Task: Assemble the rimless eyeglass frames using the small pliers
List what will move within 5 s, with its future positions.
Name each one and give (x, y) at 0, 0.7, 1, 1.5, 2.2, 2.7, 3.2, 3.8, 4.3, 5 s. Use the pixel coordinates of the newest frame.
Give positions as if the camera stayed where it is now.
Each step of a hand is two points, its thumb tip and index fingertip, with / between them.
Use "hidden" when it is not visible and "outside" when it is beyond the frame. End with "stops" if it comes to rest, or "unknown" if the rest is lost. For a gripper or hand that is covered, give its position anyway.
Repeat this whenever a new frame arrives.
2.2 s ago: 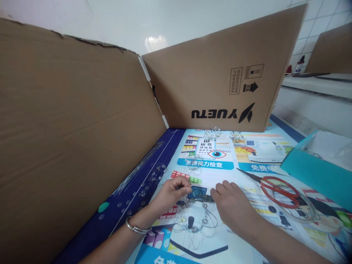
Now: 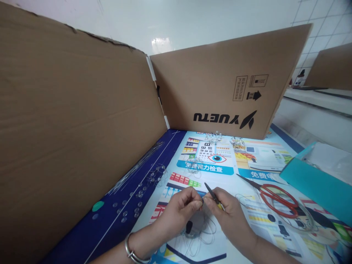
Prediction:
small yellow-handled pliers: (215, 197) (212, 194) (207, 189) (194, 195) (193, 196) (195, 198) (196, 194) (205, 202) stops
looped wire frame with clear beads: (197, 224) (196, 225) (194, 224) (191, 225) (190, 226) (189, 227) (190, 226) stops
left hand: (201, 201)/(197, 206) (201, 199)/(197, 203) (196, 195)/(196, 198) (190, 207)/(191, 200) (190, 208)/(185, 201) (190, 208)/(187, 201) (194, 198)/(192, 201) stops
right hand: (207, 198)/(210, 207) (205, 196)/(207, 202) (205, 191)/(205, 196) (201, 193)/(194, 195) (200, 194)/(191, 195) (200, 196)/(191, 198) (200, 195)/(191, 194) (218, 199)/(213, 203) (218, 200)/(213, 202) (215, 200)/(211, 200)

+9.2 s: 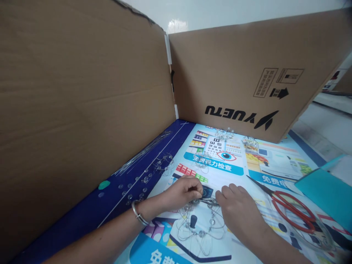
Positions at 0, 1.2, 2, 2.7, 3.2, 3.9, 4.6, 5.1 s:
small yellow-handled pliers: (213, 202) (223, 191) (216, 199) (215, 200) (213, 200) stops
right hand: (227, 201)/(220, 201) (234, 195)/(227, 194) (228, 195)/(225, 201) (228, 197)/(225, 201) (227, 199)/(223, 203) stops

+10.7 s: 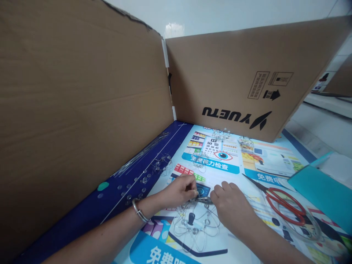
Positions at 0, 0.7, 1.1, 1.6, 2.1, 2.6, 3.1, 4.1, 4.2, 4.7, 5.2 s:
left hand: (196, 192)/(194, 193) (196, 192)/(194, 193) (195, 192)/(194, 193) (195, 191)/(193, 193) (194, 191)/(193, 193) (195, 191)/(192, 193) (194, 192)/(192, 194) (195, 193)/(192, 195) (196, 194)/(192, 195) (196, 197)/(189, 198) (193, 198)/(190, 203)
right hand: (221, 200)/(216, 201) (222, 202)/(217, 202) (222, 202)/(217, 203) (221, 201)/(217, 202) (221, 201)/(216, 201) (221, 201)/(216, 202) (221, 202)/(216, 202) (223, 205)/(217, 204) (223, 206)/(217, 204) (225, 206)/(218, 205) (227, 208)/(219, 206)

